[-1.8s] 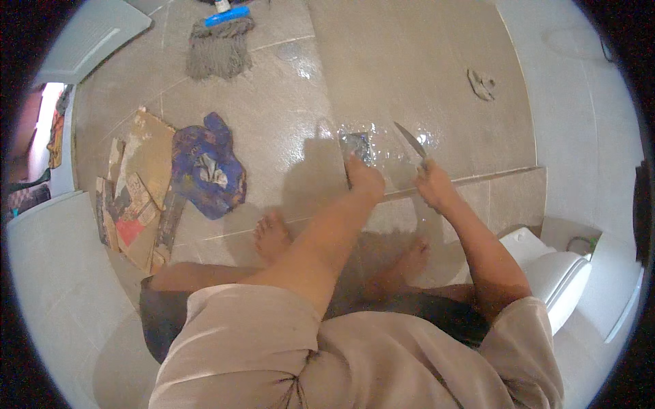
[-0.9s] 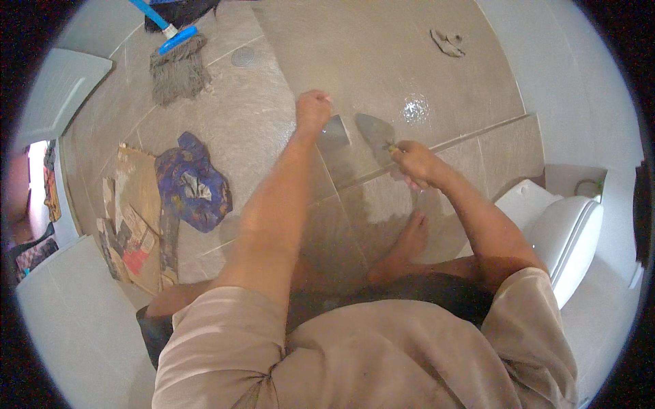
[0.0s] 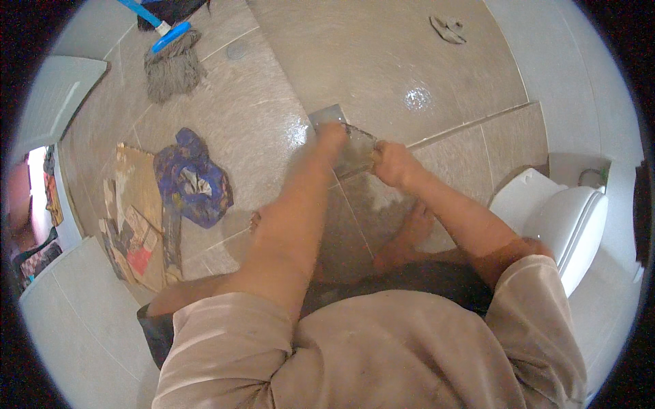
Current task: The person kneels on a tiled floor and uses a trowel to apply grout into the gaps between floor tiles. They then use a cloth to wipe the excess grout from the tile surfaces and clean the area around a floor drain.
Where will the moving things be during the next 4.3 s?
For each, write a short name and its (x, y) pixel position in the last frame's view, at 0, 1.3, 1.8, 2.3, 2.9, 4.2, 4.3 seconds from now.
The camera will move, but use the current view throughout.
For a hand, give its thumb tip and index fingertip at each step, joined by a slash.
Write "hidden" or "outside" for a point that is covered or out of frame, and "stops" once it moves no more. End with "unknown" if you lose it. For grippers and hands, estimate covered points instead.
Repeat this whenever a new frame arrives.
pointed trowel with wooden handle: (368, 138) (350, 121) (368, 123) (409, 106) (386, 124) (403, 89) (404, 88)
left hand: (344, 124)/(343, 130) (358, 130)/(357, 131) (353, 127)/(350, 125) (331, 86)/(329, 81) (271, 100)/(262, 88) (276, 103)/(262, 89) (276, 103)/(262, 89)
right hand: (371, 160)/(378, 155) (367, 129)/(370, 128) (398, 128)/(399, 127) (409, 131)/(416, 134) (396, 129)/(400, 128) (404, 102)/(407, 101) (406, 101)/(409, 100)

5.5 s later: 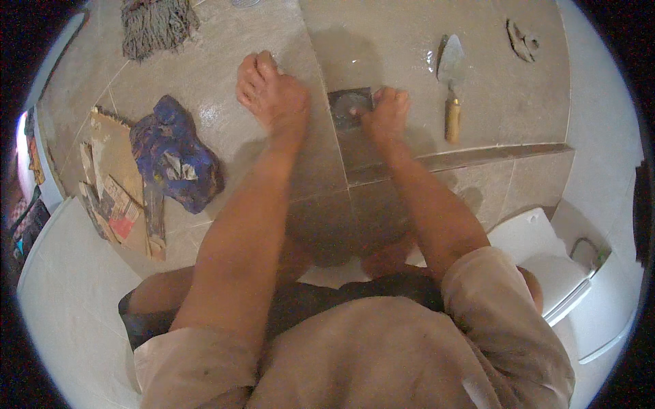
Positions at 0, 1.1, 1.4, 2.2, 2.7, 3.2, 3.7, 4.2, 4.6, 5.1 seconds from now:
left hand: (285, 72)/(270, 52) (345, 105)/(345, 99) (343, 101)/(343, 96) (337, 102)/(334, 96) (340, 103)/(338, 101) (339, 92)/(337, 85) (347, 89)/(343, 89) (340, 98)/(337, 98) (344, 92)/(341, 92) (392, 138)/(372, 111)
right hand: (357, 111)/(380, 94) (364, 121)/(381, 99) (360, 116)/(378, 99) (365, 111)/(376, 93) (361, 119)/(375, 100) (364, 110)/(377, 95) (368, 105)/(382, 91) (363, 116)/(378, 96) (367, 106)/(379, 90) (438, 102)/(458, 99)

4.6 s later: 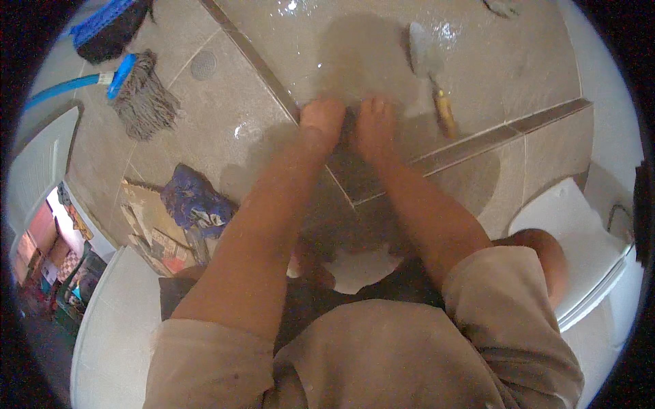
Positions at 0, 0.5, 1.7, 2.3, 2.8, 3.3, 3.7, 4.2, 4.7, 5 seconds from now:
pointed trowel with wooden handle: (430, 78) (434, 78) (407, 132) (407, 134) (388, 137) (402, 137) (394, 140) (385, 142) stops
left hand: (334, 113)/(332, 112) (392, 144)/(367, 122) (378, 140)/(363, 116) (381, 143)/(359, 123) (374, 149)/(354, 133) (380, 140)/(371, 124) (398, 147)/(392, 141) (388, 145)/(385, 141) (374, 132)/(367, 120) (361, 118)/(359, 105)
right hand: (359, 120)/(366, 102) (427, 96)/(448, 86) (420, 153)/(428, 136) (414, 155)/(416, 135) (411, 156)/(414, 141) (409, 153)/(411, 133) (410, 157)/(411, 140) (406, 162)/(404, 142) stops

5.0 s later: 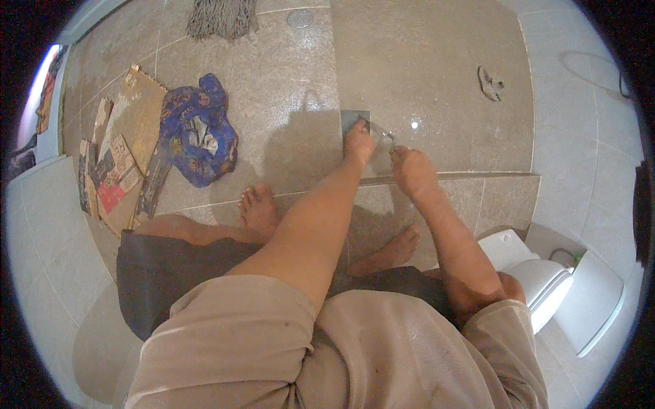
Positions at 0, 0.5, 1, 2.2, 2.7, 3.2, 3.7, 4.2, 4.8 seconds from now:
pointed trowel with wooden handle: (390, 137) (376, 138) (373, 137) (393, 107) (452, 149) (395, 168) (420, 133) (396, 153) (417, 142)
left hand: (363, 129)/(362, 121) (362, 121)/(366, 125) (366, 118)/(369, 128) (381, 109)/(367, 121) (364, 119)/(360, 95) (339, 97)/(338, 84) (368, 164)/(359, 144) (362, 159)/(351, 147) (356, 120)/(351, 116)
right hand: (395, 160)/(396, 152) (380, 166)/(382, 157) (380, 162)/(382, 153) (415, 112)/(409, 113) (446, 171)/(451, 164) (409, 189)/(401, 178) (427, 160)/(427, 157) (409, 172)/(406, 169) (419, 171)/(424, 163)

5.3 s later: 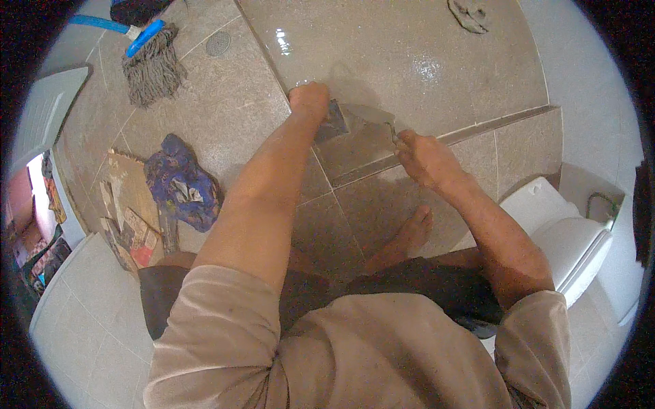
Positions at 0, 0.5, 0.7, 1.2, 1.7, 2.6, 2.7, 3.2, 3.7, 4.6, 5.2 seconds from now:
pointed trowel with wooden handle: (390, 125) (389, 118) (401, 112) (398, 111) (401, 113) (405, 108) (409, 113) (402, 113) (401, 107) (397, 119) (414, 116)
left hand: (319, 104)/(318, 99) (328, 116)/(320, 108) (353, 147)/(339, 127) (364, 147)/(344, 123) (360, 147)/(343, 131) (341, 123)/(321, 106) (346, 126)/(330, 108) (368, 131)/(350, 110) (379, 150)/(380, 142) (353, 144)/(339, 131) (357, 146)/(349, 137)
right hand: (403, 151)/(407, 144) (402, 144)/(405, 133) (412, 140)/(417, 131) (408, 136)/(413, 126) (412, 139)/(418, 128) (417, 142)/(424, 128) (417, 145)/(424, 133) (414, 143)/(420, 131) (412, 137)/(419, 125) (409, 148)/(414, 138) (414, 143)/(423, 131)

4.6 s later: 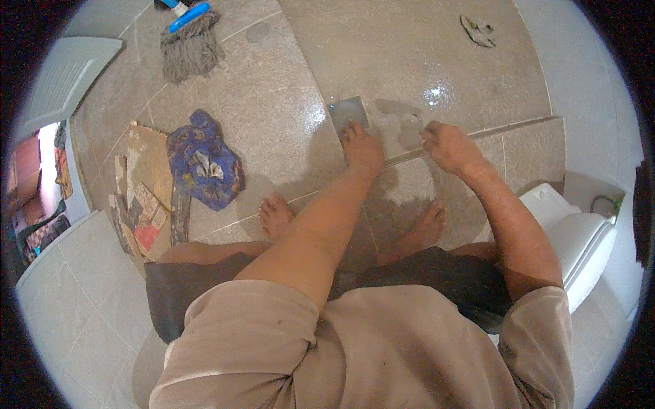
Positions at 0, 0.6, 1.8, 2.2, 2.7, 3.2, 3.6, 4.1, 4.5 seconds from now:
pointed trowel with wooden handle: (417, 116) (431, 115) (427, 113) (427, 110) (423, 103) (423, 95) (425, 97) (428, 101) (428, 101)
left hand: (373, 142)/(360, 130) (376, 144)/(369, 137) (374, 133)/(354, 120) (364, 141)/(351, 122) (367, 129)/(359, 125) (333, 106)/(332, 95) (338, 116)/(336, 103) (338, 118)/(335, 107) (336, 117)/(332, 109)
right hand: (427, 140)/(432, 133) (431, 138)/(438, 129) (429, 131)/(441, 128) (429, 126)/(440, 128) (422, 109)/(430, 113) (423, 101)/(428, 107) (423, 109)/(432, 109) (353, 130)/(375, 125) (353, 133)/(377, 125)

